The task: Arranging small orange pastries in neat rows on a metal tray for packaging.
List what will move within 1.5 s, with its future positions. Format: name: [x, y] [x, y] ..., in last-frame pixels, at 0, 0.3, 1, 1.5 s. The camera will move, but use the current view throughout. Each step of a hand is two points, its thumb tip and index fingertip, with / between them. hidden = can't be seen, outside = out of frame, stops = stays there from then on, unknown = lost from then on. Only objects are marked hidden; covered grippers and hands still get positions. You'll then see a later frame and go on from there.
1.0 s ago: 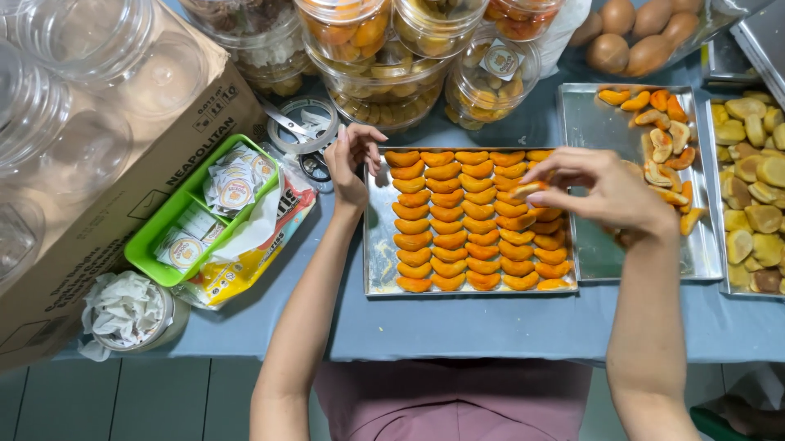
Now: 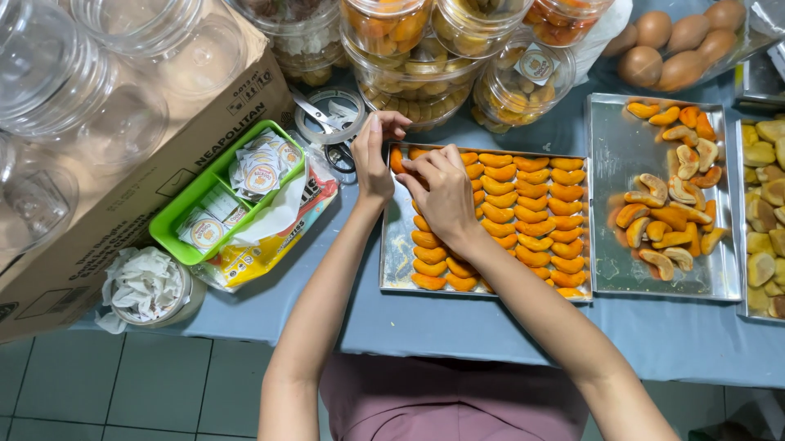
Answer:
right hand: [400, 174]/[404, 165] [401, 175]/[406, 165] [441, 150]/[435, 150] [651, 187]/[659, 183]

